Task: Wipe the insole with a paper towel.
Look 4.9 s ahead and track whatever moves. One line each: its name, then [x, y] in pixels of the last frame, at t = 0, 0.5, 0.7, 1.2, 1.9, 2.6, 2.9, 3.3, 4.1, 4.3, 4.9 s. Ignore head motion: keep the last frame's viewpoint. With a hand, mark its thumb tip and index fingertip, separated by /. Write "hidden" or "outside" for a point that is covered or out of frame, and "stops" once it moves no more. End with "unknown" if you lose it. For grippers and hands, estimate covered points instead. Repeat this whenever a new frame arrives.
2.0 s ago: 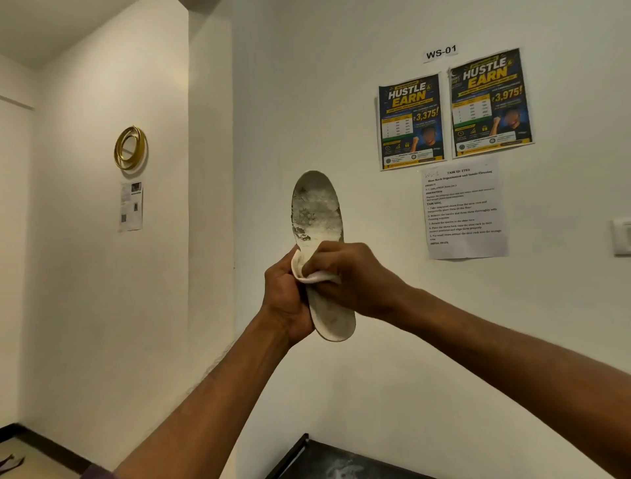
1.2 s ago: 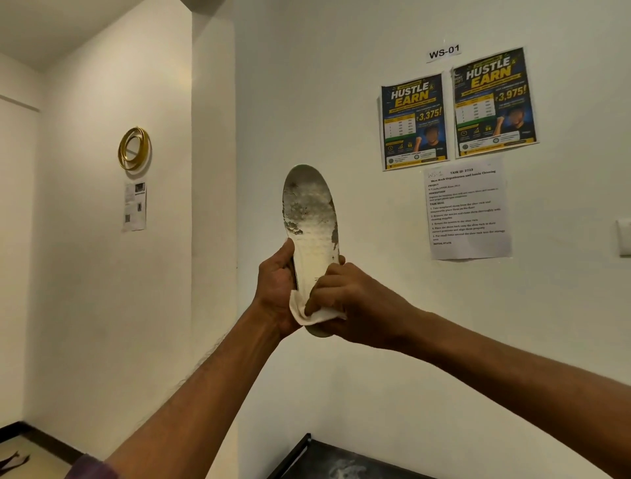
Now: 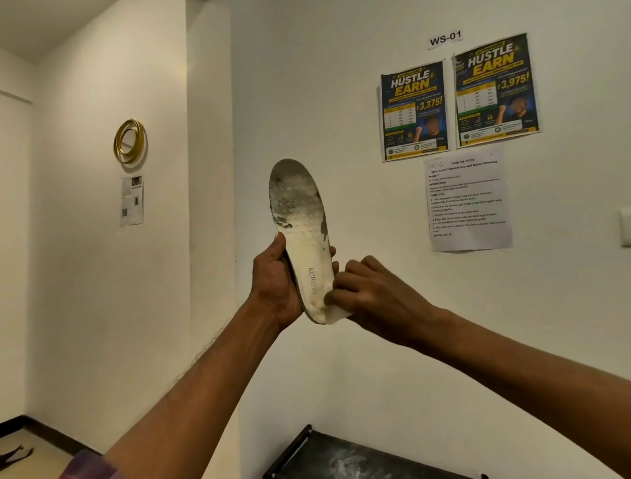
white insole with worn grey toe: [305, 243] [315, 245] [322, 248] [328, 258] [335, 264] [340, 272] [335, 271] [330, 270] [319, 255] [316, 252] [304, 246]
white paper towel: [332, 312] [325, 265] [330, 242] [336, 228] [338, 211] [334, 206] [326, 213] [319, 218] [312, 252] [314, 261] [313, 301]
left hand: [283, 232]/[320, 235] [291, 239]/[323, 234] [299, 239]/[330, 234] [309, 240]/[341, 243] [315, 243]/[350, 249] [322, 247]/[357, 257] [317, 247]/[351, 256] [312, 249]/[347, 257] [298, 242]/[328, 240] [292, 243]/[325, 241] [277, 233]/[318, 237]
right hand: [341, 305]/[334, 301] [337, 267]/[336, 260] [344, 250]/[341, 240] [349, 233]/[345, 222] [350, 220]/[346, 205] [337, 213]/[333, 198] [331, 221]/[326, 206] [330, 226]/[326, 213] [312, 262]/[308, 252] [313, 267]/[310, 257] [306, 305]/[306, 299]

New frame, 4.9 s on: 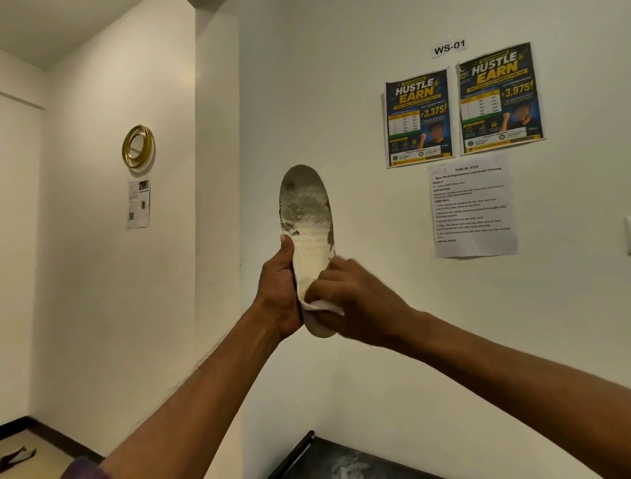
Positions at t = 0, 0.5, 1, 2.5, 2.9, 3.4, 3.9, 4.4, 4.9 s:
white insole with worn grey toe: [311, 251] [304, 249] [302, 251] [320, 255] [326, 261] [339, 268] [347, 271] [347, 276] [331, 277]
white paper towel: [318, 305] [322, 323] [329, 326] [343, 274] [344, 276] [360, 233] [370, 213] [356, 200] [335, 206]
left hand: [284, 238]/[324, 242] [275, 239]/[319, 244] [274, 238]/[317, 243] [295, 243]/[330, 242] [302, 247]/[336, 246] [316, 246]/[354, 252] [324, 248]/[360, 255] [325, 251]/[364, 261] [311, 251]/[347, 264]
right hand: [312, 309]/[312, 303] [315, 329]/[314, 323] [337, 319]/[329, 314] [346, 277]/[338, 271] [341, 288]/[337, 270] [358, 237]/[349, 223] [369, 215]/[361, 201] [352, 199]/[346, 188] [331, 205]/[323, 194]

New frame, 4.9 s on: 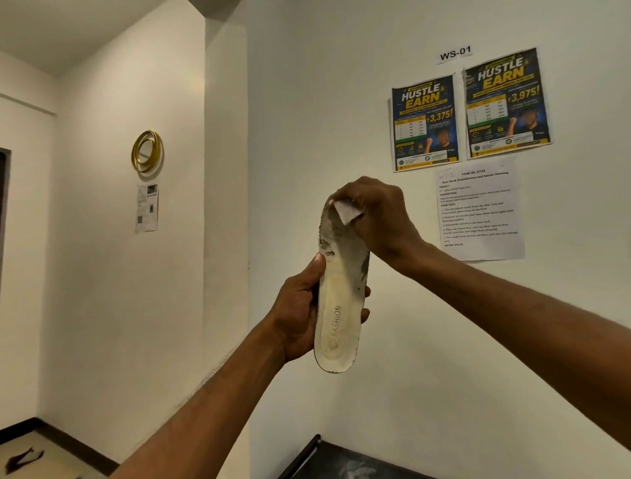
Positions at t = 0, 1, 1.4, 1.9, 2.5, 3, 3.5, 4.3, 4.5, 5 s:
white insole with worn grey toe: [342, 281] [315, 253] [294, 255] [293, 253] [299, 255] [317, 265] [310, 265] [142, 403] outside outside
white paper towel: [345, 211] [314, 275] [307, 308] [318, 335] [328, 301] [339, 259] [314, 264] [164, 381] outside outside
left hand: [322, 256]/[357, 268] [290, 239]/[324, 246] [267, 241]/[310, 244] [266, 239]/[308, 244] [275, 242]/[313, 244] [293, 247]/[330, 249] [286, 247]/[319, 249] [134, 388]/[167, 380] outside outside
right hand: [341, 211]/[334, 199] [307, 273]/[298, 264] [300, 310]/[292, 299] [304, 338]/[300, 328] [320, 299]/[316, 291] [334, 265]/[328, 250] [312, 267]/[303, 254] [164, 385]/[154, 373] outside outside

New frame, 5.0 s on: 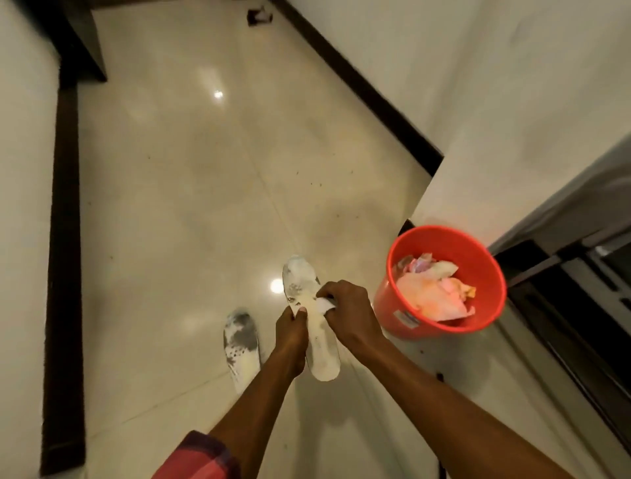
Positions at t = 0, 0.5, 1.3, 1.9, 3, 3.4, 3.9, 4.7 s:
white insole with worn grey toe: [314, 318] [310, 352] [309, 384] hidden hidden hidden hidden hidden
white insole with large dark grey patch: [243, 354] [243, 354] [308, 261] hidden hidden hidden hidden hidden
white paper towel: [324, 304] [322, 342] [350, 263] hidden hidden hidden hidden hidden
left hand: [304, 310]/[311, 307] [298, 352]/[278, 349] [320, 279]/[317, 257] unknown
right hand: [329, 309]/[316, 298] [329, 347]/[318, 337] [344, 261]/[334, 249] unknown

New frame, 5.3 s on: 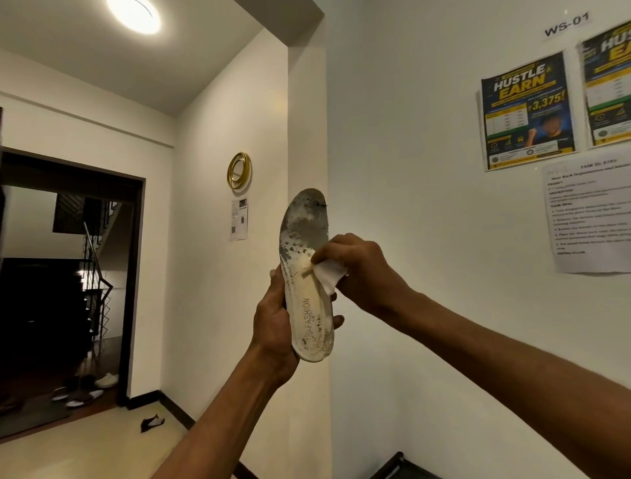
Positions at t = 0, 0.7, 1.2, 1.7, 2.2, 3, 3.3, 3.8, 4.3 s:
white insole with large dark grey patch: [307, 276] [307, 268] [307, 263] [304, 254] [307, 247] [312, 241] [316, 243] [332, 253] [342, 263]
white paper towel: [326, 274] [314, 306] [308, 300] [317, 325] [330, 336] [352, 322] [357, 302] [361, 277] [367, 264]
left hand: [276, 269]/[316, 266] [279, 269]/[313, 262] [282, 265]/[313, 262] [274, 253]/[313, 249] [284, 246]/[322, 248] [287, 245]/[328, 245] [290, 248]/[327, 244] [306, 257]/[339, 252] [318, 262]/[353, 259]
right hand: [316, 283]/[315, 265] [308, 308]/[298, 292] [302, 302]/[292, 283] [305, 327]/[298, 306] [315, 337]/[314, 315] [337, 326]/[333, 305] [341, 310]/[340, 286] [350, 284]/[349, 259] [357, 268]/[354, 246]

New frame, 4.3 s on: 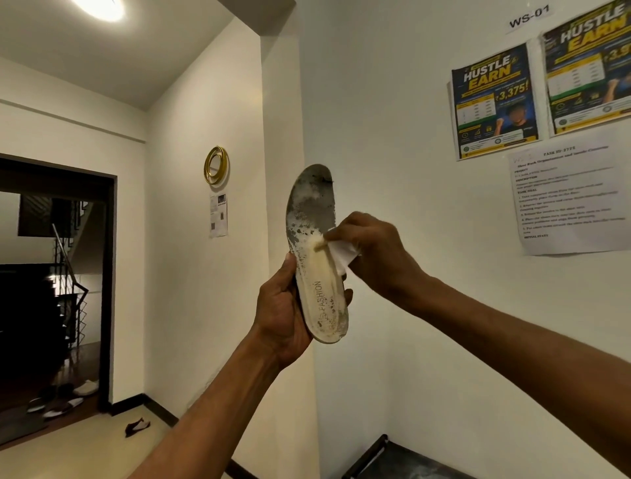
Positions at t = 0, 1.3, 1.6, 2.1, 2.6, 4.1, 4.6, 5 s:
white insole with large dark grey patch: [317, 254] [340, 269] [343, 271] [337, 268] [323, 256] [297, 243] [300, 239] [309, 237]
white paper towel: [341, 254] [366, 195] [361, 191] [337, 223] [327, 256] [335, 324] [346, 308] [337, 302]
left hand: [292, 254]/[327, 250] [318, 264]/[357, 270] [320, 266]/[357, 271] [315, 261]/[351, 265] [301, 256]/[332, 249] [277, 245]/[314, 244] [278, 243]/[315, 239] [284, 240]/[321, 235]
right hand: [331, 258]/[328, 237] [357, 200]/[355, 179] [347, 196]/[350, 175] [330, 229]/[327, 207] [317, 260]/[311, 242] [318, 329]/[316, 308] [332, 310]/[327, 292] [327, 309]/[321, 290]

